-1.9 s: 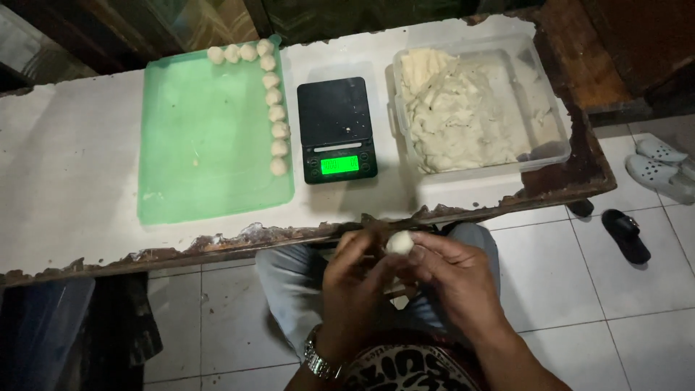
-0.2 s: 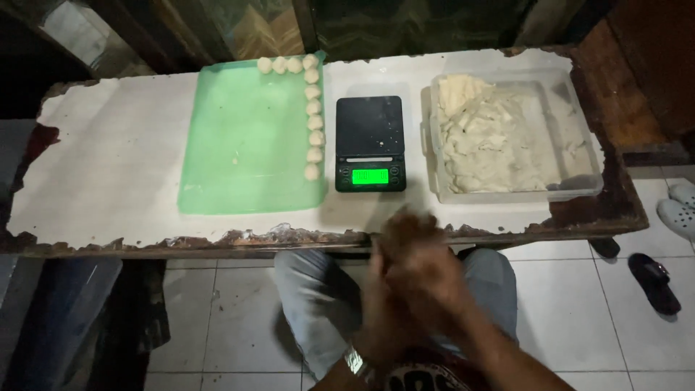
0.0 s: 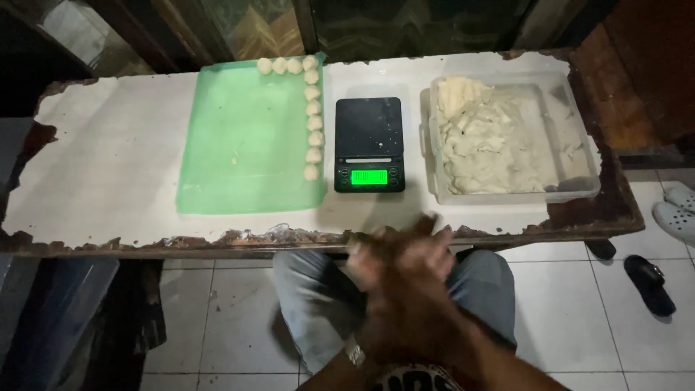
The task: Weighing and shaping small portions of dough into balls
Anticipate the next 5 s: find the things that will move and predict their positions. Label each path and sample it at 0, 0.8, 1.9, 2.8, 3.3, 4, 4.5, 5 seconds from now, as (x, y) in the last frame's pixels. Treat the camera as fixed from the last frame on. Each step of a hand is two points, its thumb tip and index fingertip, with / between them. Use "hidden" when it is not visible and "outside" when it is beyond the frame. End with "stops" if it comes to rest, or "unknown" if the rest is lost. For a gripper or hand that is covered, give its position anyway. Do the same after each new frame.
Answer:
round dough ball: hidden hidden hidden (408, 251) (412, 251) (400, 244) (391, 234) (334, 212)
left hand: (377, 239)/(422, 218) (372, 229)/(412, 200) (420, 263)/(413, 218) (410, 264)/(408, 240) (405, 266)/(403, 236) (410, 260)/(401, 223) (395, 248)/(385, 228) (343, 226)/(325, 218)
right hand: (392, 262)/(387, 213) (384, 266)/(376, 219) (417, 246)/(407, 256) (423, 254)/(415, 250) (428, 250)/(422, 254) (416, 242)/(412, 245) (411, 242)/(406, 241) (365, 377)/(411, 351)

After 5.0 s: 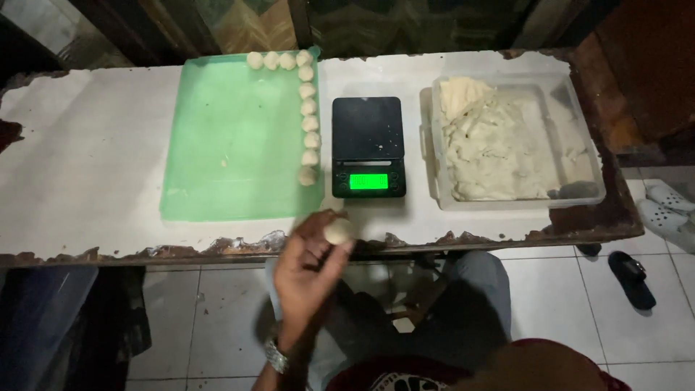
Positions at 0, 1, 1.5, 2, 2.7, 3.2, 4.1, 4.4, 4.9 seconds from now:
round dough ball: (339, 231) (227, 64) (239, 62) stops
left hand: (345, 242)/(326, 234) (241, 64)/(236, 53) (245, 73)/(234, 56) (235, 67)/(218, 43) (496, 192)/(507, 173) (505, 197)/(505, 190) (503, 198)/(496, 199) (501, 196)/(495, 198) (489, 199)/(488, 198)
right hand: outside (534, 193)/(547, 184) (535, 194)/(541, 183) (548, 185)/(557, 178) (501, 181)/(515, 162) (509, 190)/(525, 161) (501, 176)/(512, 169) (519, 178)/(532, 170) (512, 193)/(511, 169)

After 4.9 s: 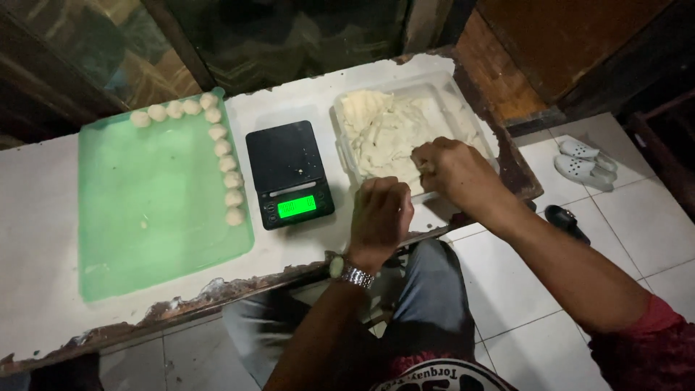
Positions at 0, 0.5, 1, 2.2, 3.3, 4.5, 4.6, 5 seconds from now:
irregular lump of dough: hidden (462, 131) hidden (404, 196) (380, 238) (377, 251) (377, 250) (377, 257)
left hand: (408, 196)/(405, 196) (407, 195)/(404, 196) (408, 196)/(405, 199) (401, 202)/(396, 183) (377, 252)/(372, 236) (386, 269)/(367, 232) (384, 265)/(365, 237) (363, 260)/(356, 258)
right hand: (427, 185)/(420, 165) (453, 138)/(459, 122) (441, 177)/(438, 148) (428, 209)/(422, 193) (394, 270)/(387, 231) (386, 256)/(388, 228) (387, 253)/(386, 225) (389, 257)/(393, 252)

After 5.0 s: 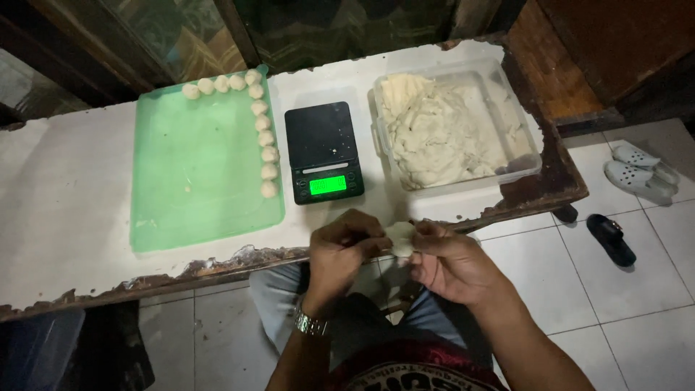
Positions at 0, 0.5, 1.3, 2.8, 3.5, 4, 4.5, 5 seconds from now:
irregular lump of dough: (400, 238) (393, 246) (383, 226) (321, 131) (314, 133) stops
left hand: (386, 240)/(379, 237) (402, 266)/(394, 238) (388, 238)/(395, 228) (330, 138)/(320, 125) (368, 223)/(351, 243) (363, 223)/(345, 243) (358, 222)/(342, 241) (353, 222)/(340, 241)
right hand: (412, 241)/(416, 236) (398, 252)/(399, 232) (396, 249)/(397, 233) (466, 159)/(467, 153) (457, 193)/(467, 177) (451, 194)/(459, 177) (437, 169)/(431, 162) (363, 145)/(361, 141)

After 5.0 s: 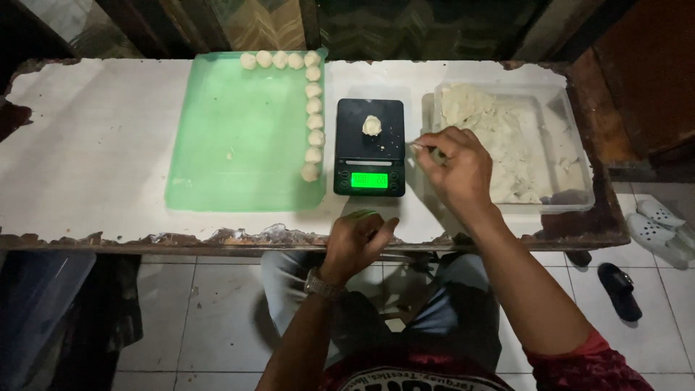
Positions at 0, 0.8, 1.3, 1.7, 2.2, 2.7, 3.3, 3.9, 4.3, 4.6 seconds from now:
irregular lump of dough: (371, 126) (374, 124) (375, 111) (380, 111) (381, 117) (380, 121) (391, 124) (381, 118) (379, 115) (375, 114)
left hand: (396, 222)/(377, 238) (369, 126)/(387, 109) (376, 120)/(376, 101) (380, 119)/(382, 100) (390, 125)/(390, 106) (391, 130)/(387, 111) (393, 118)/(390, 111) (393, 123)/(390, 110) (389, 118)/(387, 111) (386, 118)/(385, 106)
right hand: (420, 147)/(420, 143) (400, 122)/(394, 112) (389, 134)/(388, 109) (391, 125)/(387, 103) (392, 125)/(394, 115) (391, 127)/(393, 117) (400, 128)/(401, 110) (396, 126)/(393, 113) (397, 128)/(399, 114) (422, 99)/(422, 93)

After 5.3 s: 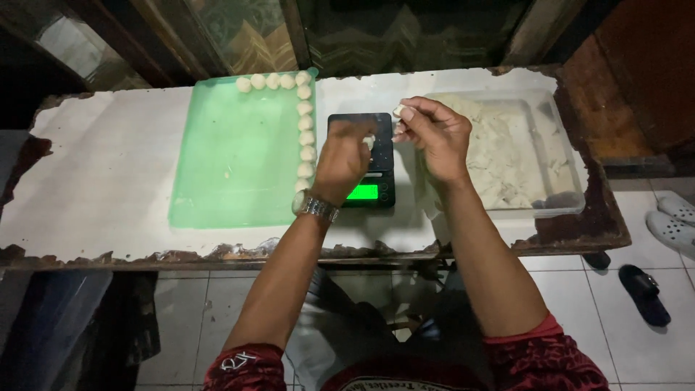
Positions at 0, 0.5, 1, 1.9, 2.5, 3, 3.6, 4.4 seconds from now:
tiny scrap of dough: (400, 111) (423, 170) (411, 273) (405, 276) (412, 271) (480, 157) (480, 164) hidden
left hand: (367, 145)/(380, 130) (369, 211)/(367, 201) (403, 284)/(404, 273) (400, 276)/(396, 266) (407, 270)/(402, 267) (387, 253)/(389, 247) (393, 234)/(390, 231) (387, 232)/(379, 236)
right hand: (406, 110)/(406, 101) (434, 178)/(430, 175) (417, 276)/(418, 267) (423, 285)/(417, 270) (416, 278)/(412, 265) (485, 167)/(491, 155) (482, 165)/(485, 159) (365, 135)/(374, 128)

